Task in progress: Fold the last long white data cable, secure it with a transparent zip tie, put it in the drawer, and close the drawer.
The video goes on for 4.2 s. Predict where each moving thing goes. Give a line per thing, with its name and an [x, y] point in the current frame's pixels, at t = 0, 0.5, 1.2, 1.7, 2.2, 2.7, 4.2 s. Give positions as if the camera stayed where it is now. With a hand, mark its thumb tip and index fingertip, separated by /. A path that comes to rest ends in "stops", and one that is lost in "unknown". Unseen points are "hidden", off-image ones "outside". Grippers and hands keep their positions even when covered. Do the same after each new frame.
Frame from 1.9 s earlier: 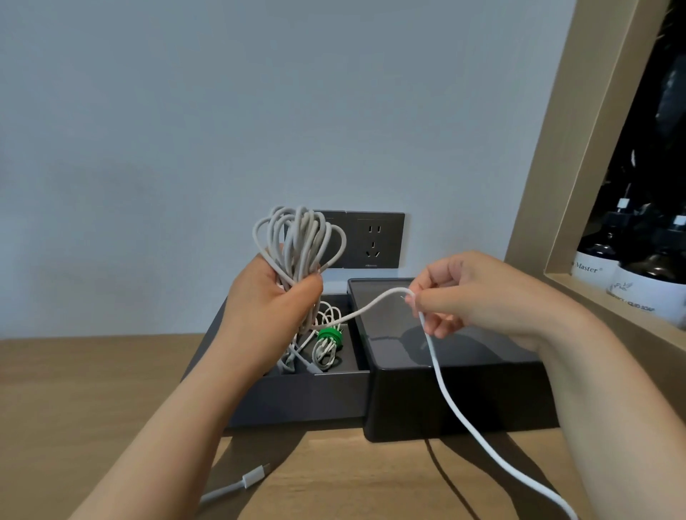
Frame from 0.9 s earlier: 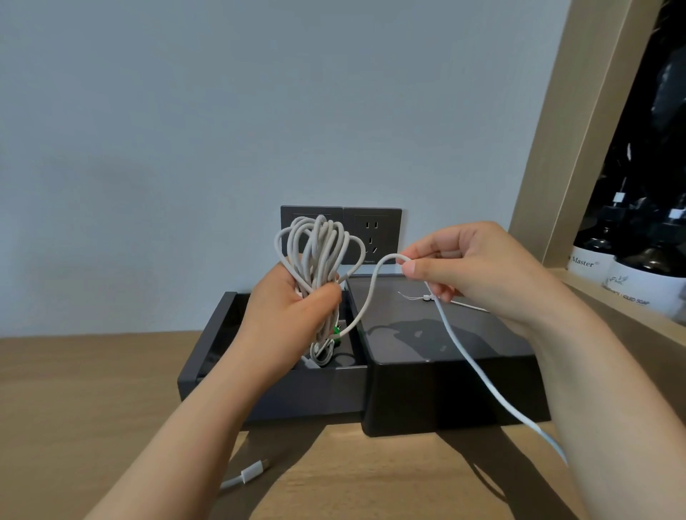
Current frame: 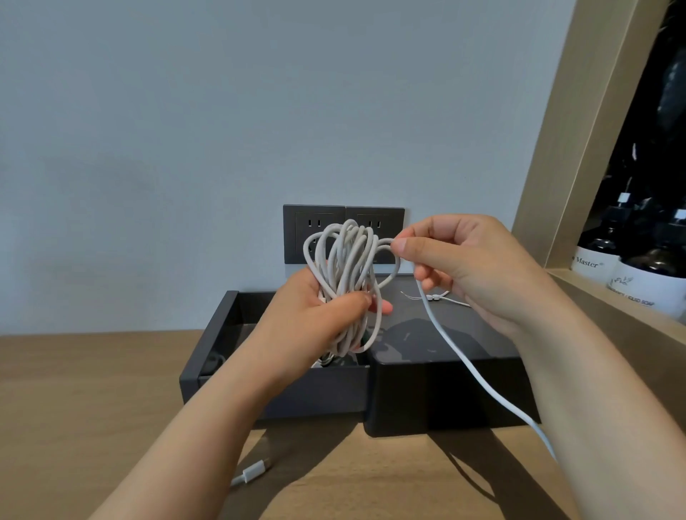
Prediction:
long white data cable: [344, 272] [338, 264] [306, 251] [295, 249] [283, 254] [285, 256] [271, 250]
left hand: [368, 291]/[384, 288] [365, 279]/[367, 293] [335, 260]/[343, 283] [327, 254]/[338, 274] [314, 261]/[322, 279] [326, 254]/[322, 260] [311, 269]/[316, 275]
right hand: [391, 247]/[390, 250] [384, 244]/[385, 243] [383, 279]/[389, 301] [375, 271]/[367, 279] [385, 305]/[383, 324] [339, 334]/[344, 359] [410, 294]/[414, 309]

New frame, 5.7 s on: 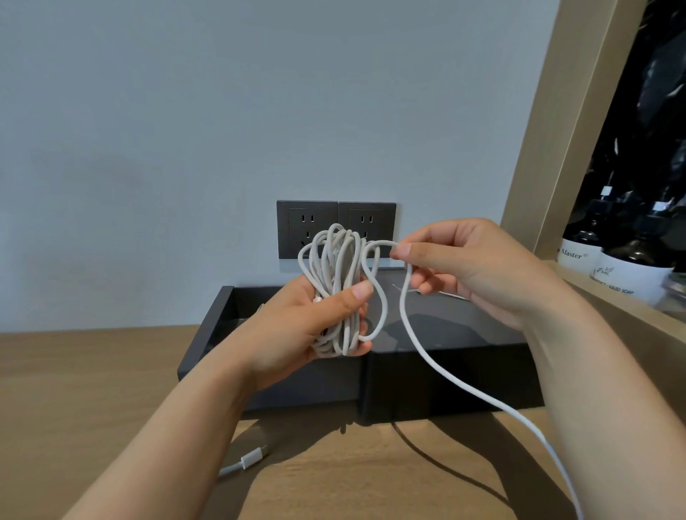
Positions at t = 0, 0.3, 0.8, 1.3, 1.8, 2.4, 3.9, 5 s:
long white data cable: [338, 277] [337, 277] [262, 246] [279, 248] [316, 268] [327, 271] [345, 281] [303, 242]
left hand: [375, 287]/[376, 304] [377, 291]/[372, 299] [289, 222]/[287, 236] [319, 238]/[313, 253] [349, 282]/[336, 277] [363, 287]/[352, 272] [393, 312]/[377, 289] [343, 249]/[345, 254]
right hand: [392, 254]/[389, 260] [389, 243]/[385, 252] [394, 266]/[395, 277] [391, 274]/[393, 286] [396, 278]/[407, 284] [383, 250]/[394, 269] [380, 246]/[385, 266] [381, 360]/[380, 371]

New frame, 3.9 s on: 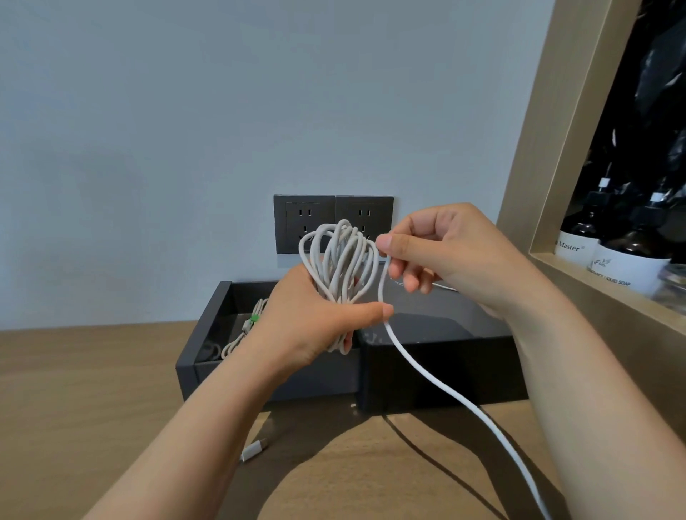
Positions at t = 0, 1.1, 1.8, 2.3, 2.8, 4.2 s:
long white data cable: [342, 274] [300, 236] [317, 352] [291, 450] outside outside
left hand: [390, 305]/[374, 282] [340, 243]/[342, 248] [403, 348]/[403, 367] [371, 473]/[360, 495] outside unknown
right hand: [377, 239]/[383, 259] [378, 352]/[377, 363] [554, 485]/outside outside outside outside

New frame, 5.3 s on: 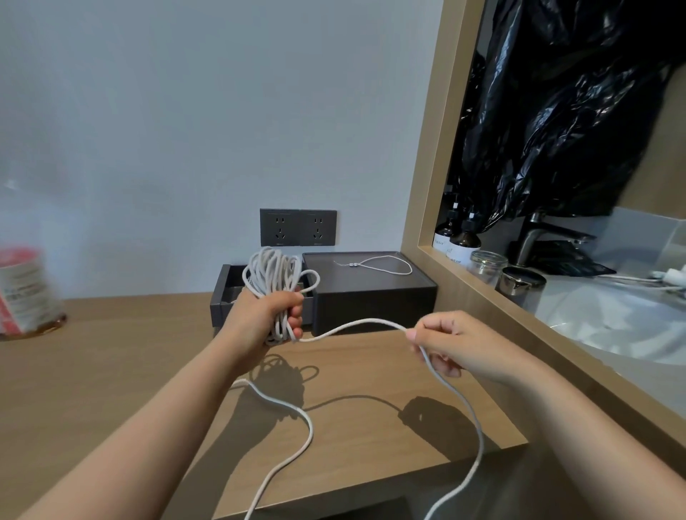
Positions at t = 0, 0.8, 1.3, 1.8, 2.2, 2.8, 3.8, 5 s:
long white data cable: [277, 283] [300, 292] [301, 301] [297, 304] [293, 306] [270, 301] [281, 309] [283, 305]
left hand: [302, 300]/[301, 299] [315, 313]/[312, 323] [322, 317]/[318, 326] [333, 318]/[330, 310] [326, 322]/[322, 315] [303, 301]/[302, 294] [309, 296]/[319, 282] [306, 288]/[320, 273]
right hand: [405, 332]/[414, 358] [393, 313]/[383, 311] [377, 306]/[375, 312] [366, 288]/[367, 299] [363, 259]/[353, 289] [364, 311]/[359, 333] [366, 307]/[355, 323] [375, 367]/[384, 384]

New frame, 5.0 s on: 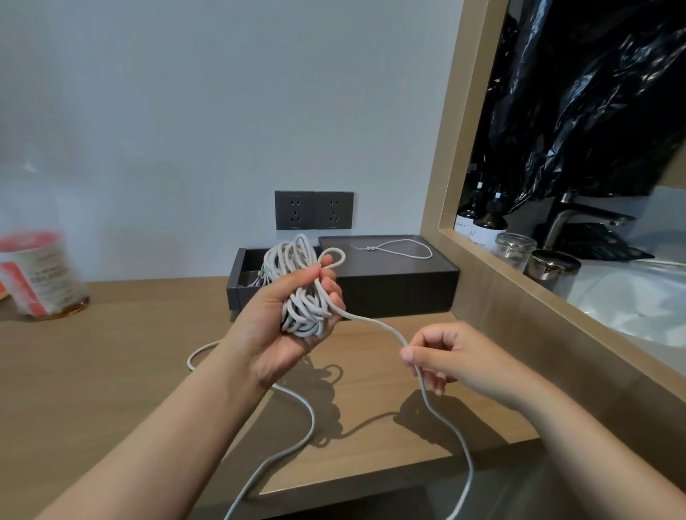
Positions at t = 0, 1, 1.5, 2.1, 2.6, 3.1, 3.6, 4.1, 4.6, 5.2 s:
long white data cable: [300, 287] [325, 305] [296, 290] [337, 313] [345, 314] [352, 310] [314, 293] [327, 299] [316, 296] [330, 306]
left hand: [324, 270]/[339, 255] [354, 332]/[350, 311] [320, 313]/[315, 303] [379, 341]/[373, 315] [393, 338]/[378, 315] [376, 333]/[382, 333] [342, 300]/[346, 308] [355, 305]/[360, 308] [348, 302]/[349, 307] [360, 320]/[361, 318]
right hand: [396, 353]/[405, 371] [418, 329]/[401, 327] [432, 335]/[444, 349] [382, 284]/[383, 290] [368, 292]/[373, 289] [377, 283]/[381, 286] [400, 326]/[398, 334] [377, 308]/[374, 317] [382, 293]/[380, 302] [376, 287]/[389, 292]

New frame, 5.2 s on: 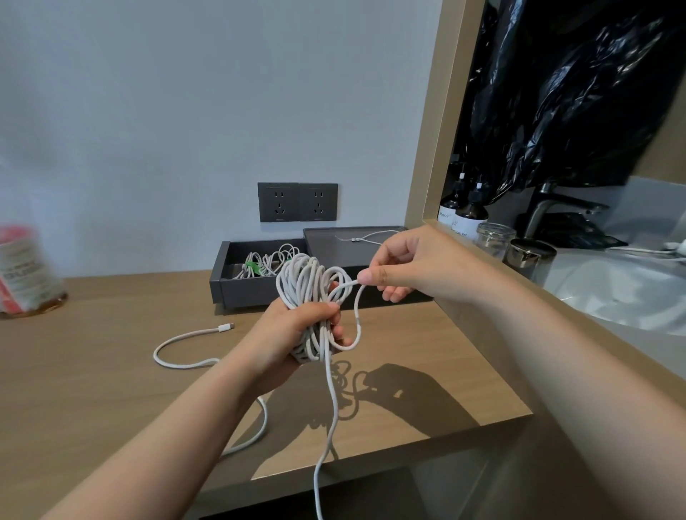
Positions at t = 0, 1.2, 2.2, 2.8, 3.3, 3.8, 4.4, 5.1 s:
long white data cable: [311, 296] [303, 286] [265, 270] [299, 285] [316, 297] [311, 295] [340, 301] [328, 291]
left hand: [341, 309]/[342, 307] [332, 296]/[336, 291] [288, 267]/[294, 274] [329, 295]/[333, 285] [348, 309]/[351, 295] [339, 308]/[342, 297] [377, 326]/[374, 312] [359, 304]/[360, 302]
right hand: [356, 276]/[369, 281] [376, 273]/[371, 269] [403, 357]/[409, 368] [407, 286]/[409, 311] [387, 274]/[395, 297] [387, 284]/[383, 294] [376, 270]/[371, 284] [383, 257]/[373, 263]

